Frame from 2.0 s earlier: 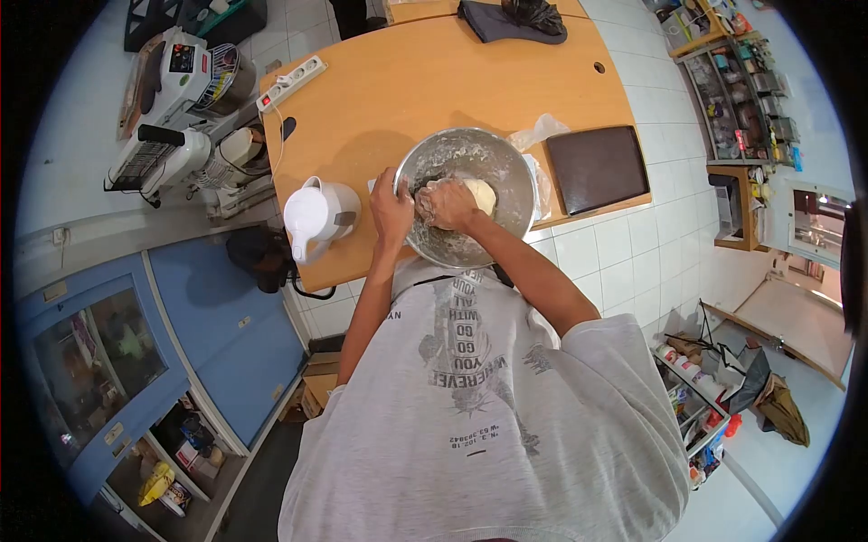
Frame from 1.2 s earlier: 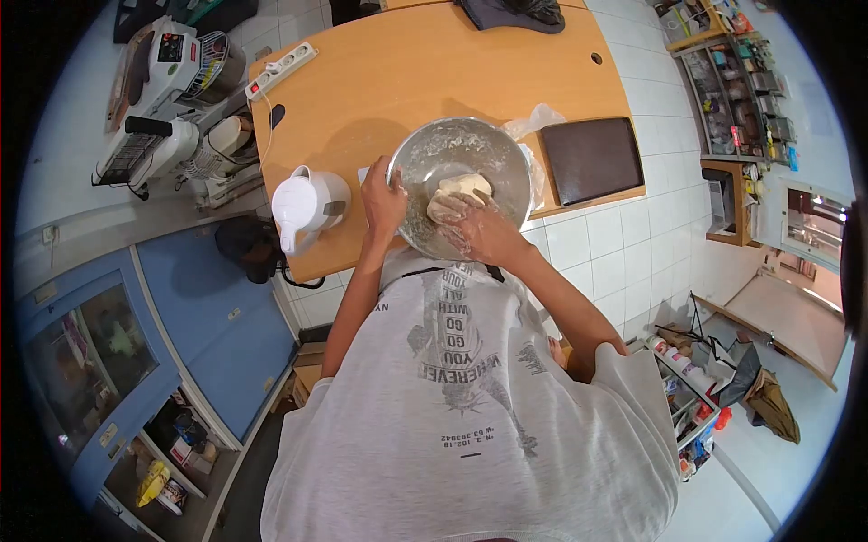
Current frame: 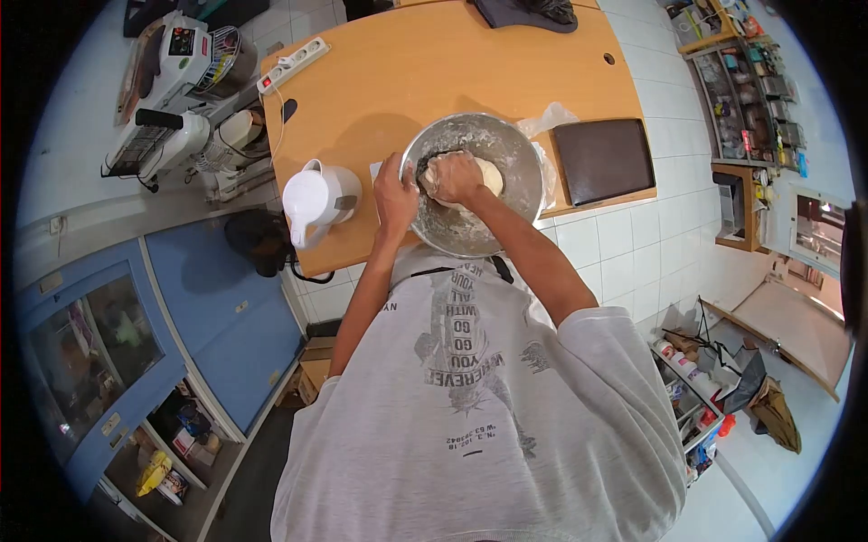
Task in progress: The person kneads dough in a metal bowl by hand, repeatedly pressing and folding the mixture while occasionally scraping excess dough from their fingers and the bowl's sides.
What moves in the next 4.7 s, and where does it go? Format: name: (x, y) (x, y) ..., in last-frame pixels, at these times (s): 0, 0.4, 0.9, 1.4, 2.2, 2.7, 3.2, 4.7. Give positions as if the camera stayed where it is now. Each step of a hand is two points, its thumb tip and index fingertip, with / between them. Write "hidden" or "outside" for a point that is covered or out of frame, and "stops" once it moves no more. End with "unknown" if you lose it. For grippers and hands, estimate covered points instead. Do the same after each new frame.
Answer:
pale lump of dough: (472, 180) (469, 191) (460, 194) (476, 188) (470, 189) (459, 191) (469, 192) (466, 181)
right hand: (427, 182)/(436, 169) (446, 223)/(437, 194) (456, 188)/(447, 172) (433, 201)/(433, 182) (434, 196)/(433, 174) (475, 150)/(448, 141) (446, 216)/(444, 192) (435, 159)/(452, 146)

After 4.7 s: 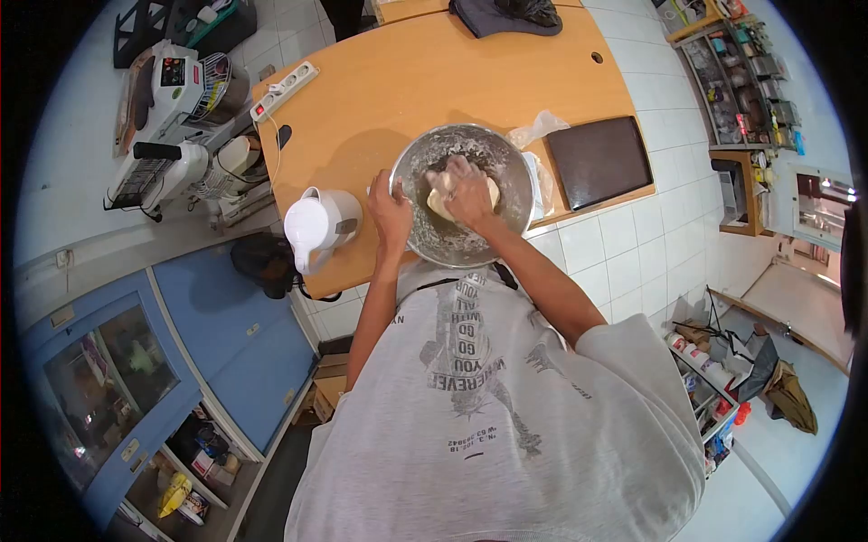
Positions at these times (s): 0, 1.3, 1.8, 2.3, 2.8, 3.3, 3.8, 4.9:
pale lump of dough: (461, 199) (450, 231) (447, 224) (445, 229) (446, 230) (450, 222) (437, 224) (443, 213)
right hand: (429, 179)/(445, 164) (435, 222)/(453, 200) (430, 192)/(437, 176) (441, 222)/(441, 206) (435, 228)/(439, 204) (424, 219)/(436, 194) (423, 234)/(422, 187) (430, 232)/(427, 198)

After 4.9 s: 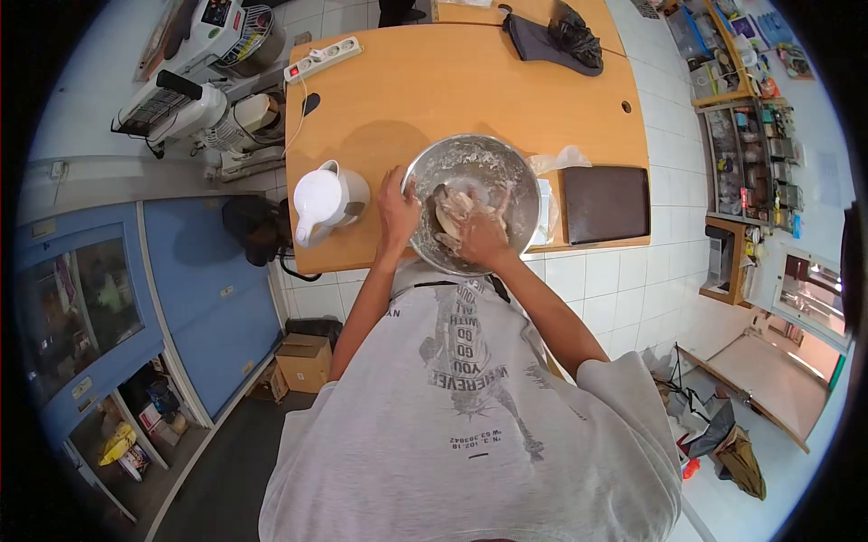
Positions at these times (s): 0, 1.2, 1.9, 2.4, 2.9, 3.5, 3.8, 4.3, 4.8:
right hand: (440, 233)/(443, 200) (432, 248)/(446, 207) (427, 222)/(433, 187) (440, 181)/(433, 166) (442, 161)/(452, 172) (522, 144)/(483, 143) (519, 148)/(487, 142) (424, 177)/(429, 167) (434, 181)/(439, 180)

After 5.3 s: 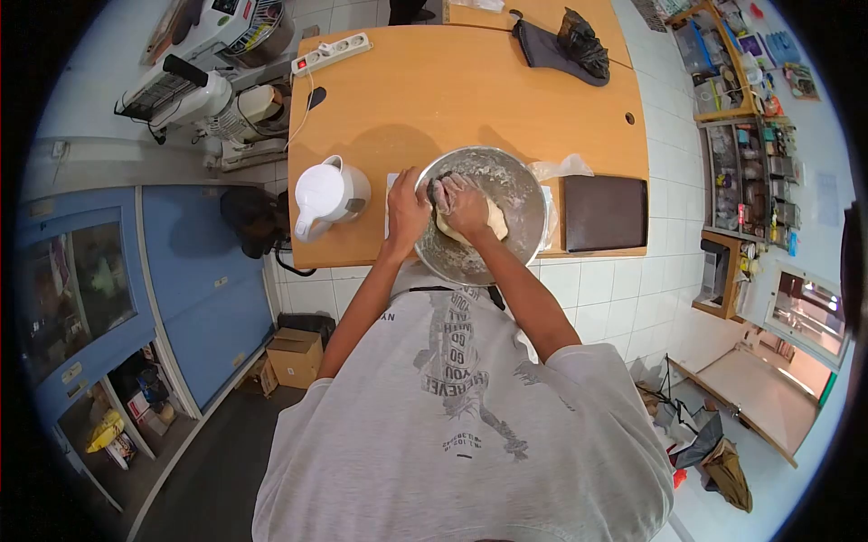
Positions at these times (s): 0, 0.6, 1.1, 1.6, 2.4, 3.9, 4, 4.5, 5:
pale lump of dough: (473, 220) (466, 227) (477, 240) (476, 255) (470, 232) stops
right hand: (441, 179)/(445, 178) (455, 207)/(467, 208) (463, 216)/(477, 198) (464, 244)/(471, 218) (446, 184)/(457, 175) (437, 207)/(443, 189) (429, 223)/(445, 200) (440, 195)/(448, 202) (444, 197)/(447, 189)

